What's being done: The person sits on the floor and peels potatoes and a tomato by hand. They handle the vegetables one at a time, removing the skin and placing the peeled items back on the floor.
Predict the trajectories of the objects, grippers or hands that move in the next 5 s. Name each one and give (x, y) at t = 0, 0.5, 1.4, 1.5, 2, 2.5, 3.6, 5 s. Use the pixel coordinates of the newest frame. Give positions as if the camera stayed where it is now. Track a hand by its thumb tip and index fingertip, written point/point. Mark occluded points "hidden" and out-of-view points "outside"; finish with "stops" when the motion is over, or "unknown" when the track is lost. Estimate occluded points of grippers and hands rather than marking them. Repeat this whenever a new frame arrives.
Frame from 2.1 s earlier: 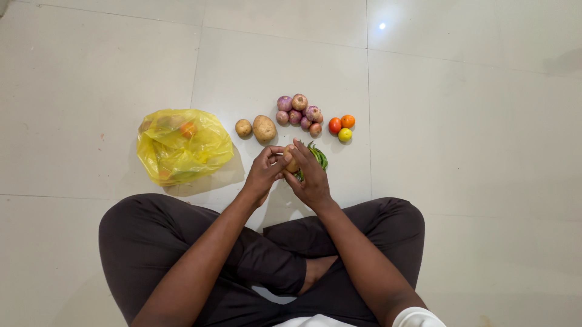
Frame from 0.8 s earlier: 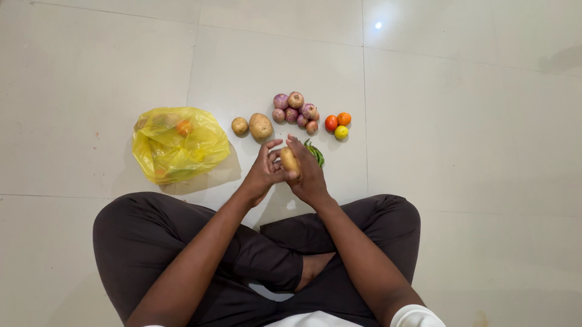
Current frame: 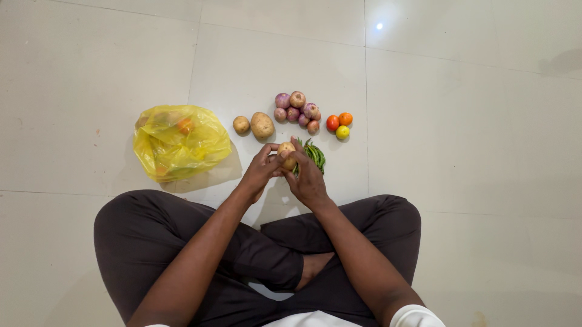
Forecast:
left hand: (283, 153)/(285, 151) (270, 145)/(282, 139) (284, 159)/(287, 141) (287, 163)/(290, 140) (287, 164)/(289, 140) (290, 167)/(284, 141) (292, 173)/(283, 132) (292, 175)/(291, 136)

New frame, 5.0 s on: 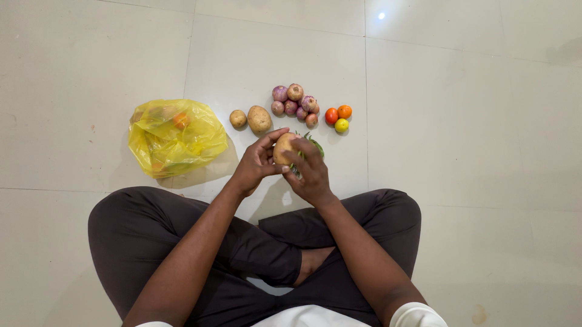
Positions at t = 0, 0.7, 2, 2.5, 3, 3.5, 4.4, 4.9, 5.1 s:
left hand: (288, 170)/(287, 130) (282, 153)/(282, 141) (294, 173)/(287, 147) (292, 168)/(284, 140) (291, 167)/(285, 142) (289, 166)/(281, 137) (284, 155)/(290, 147) (287, 165)/(283, 141) (287, 164)/(279, 136)
right hand: (283, 167)/(286, 150) (284, 164)/(290, 144) (285, 173)/(290, 139) (281, 164)/(282, 136) (282, 168)/(290, 133) (282, 167)/(295, 131) (282, 165)/(288, 135) stops

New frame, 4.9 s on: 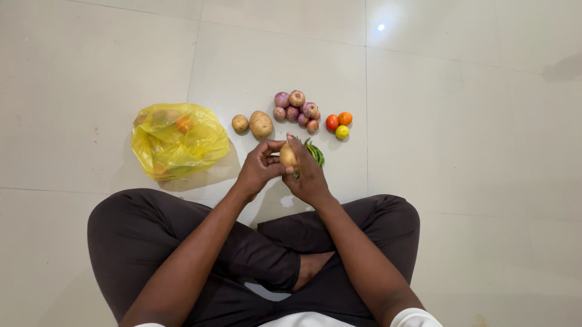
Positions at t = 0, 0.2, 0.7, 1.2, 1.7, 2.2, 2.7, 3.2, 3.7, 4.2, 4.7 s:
left hand: (289, 169)/(286, 145) (289, 168)/(282, 141) (289, 168)/(288, 150) (285, 163)/(280, 143) (293, 173)/(291, 159) (289, 168)/(284, 153) (289, 169)/(291, 154) (294, 181)/(294, 152) (291, 180)/(287, 145) (292, 178)/(284, 141) (291, 171)/(283, 144)
right hand: (283, 171)/(290, 140) (281, 168)/(293, 136) (282, 173)/(287, 145) (281, 174)/(284, 143) (281, 174)/(289, 146) (281, 174)/(283, 147) (283, 171)/(292, 140) (281, 173)/(284, 147) (278, 170)/(278, 147) (283, 172)/(288, 144) (283, 171)/(289, 142)

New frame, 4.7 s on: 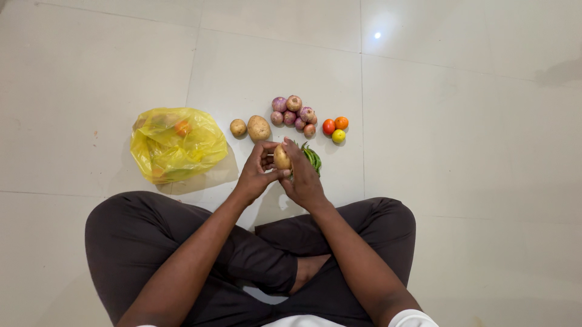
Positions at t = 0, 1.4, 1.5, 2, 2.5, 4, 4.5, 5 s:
large tan potato: (283, 158) (290, 168) (289, 163) (287, 168) (285, 157) stops
left hand: (288, 173)/(280, 147) (289, 179)/(287, 157) (287, 177)/(283, 150) (289, 182)/(285, 155) (287, 173)/(276, 143) (273, 152)/(287, 152) (274, 154)/(271, 154) (285, 167)/(281, 148)

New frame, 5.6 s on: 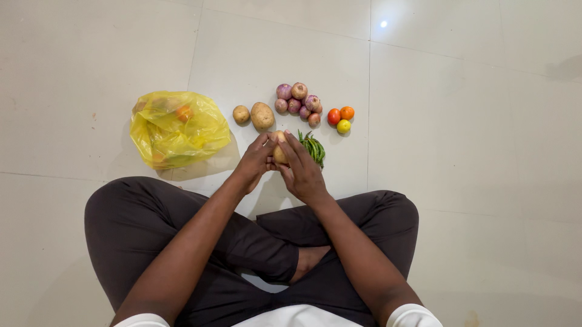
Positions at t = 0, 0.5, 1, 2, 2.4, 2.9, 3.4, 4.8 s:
large tan potato: (281, 148) (286, 149) (293, 153) (291, 148) (291, 153) (282, 144) (284, 147) (288, 158)
left hand: (275, 134)/(283, 139) (289, 159)/(284, 137) (291, 164)/(288, 140) (284, 154)/(282, 138) (288, 158)/(286, 142) (280, 144)/(276, 134) (284, 153)/(277, 136) (288, 163)/(286, 148)
right hand: (278, 166)/(282, 139) (285, 160)/(289, 137) (282, 165)/(297, 129) (285, 165)/(289, 136) (286, 166)/(289, 139) (282, 160)/(294, 131) (281, 164)/(290, 136) (279, 170)/(285, 136)

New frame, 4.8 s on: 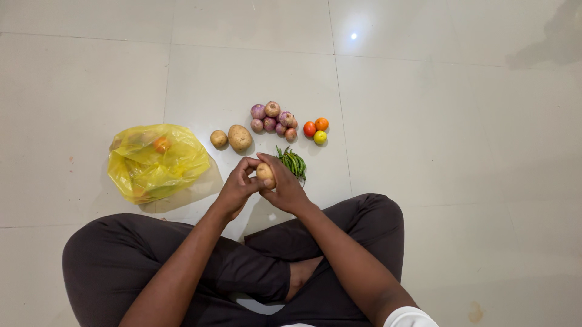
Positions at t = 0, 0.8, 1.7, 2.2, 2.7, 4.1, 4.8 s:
large tan potato: (266, 175) (260, 164) (247, 160) (266, 162) (266, 170) stops
left hand: (266, 180)/(264, 165) (261, 171)/(249, 153) (247, 157)/(244, 156) (260, 160)/(262, 158) (254, 158)/(266, 164) (265, 172)/(259, 163) (260, 169)/(266, 162)
right hand: (259, 188)/(260, 154) (257, 178)/(263, 149) (365, 132)/(364, 118) (264, 177)/(265, 146) (260, 179)/(261, 151) (388, 134)/(380, 123) (262, 184)/(266, 156)

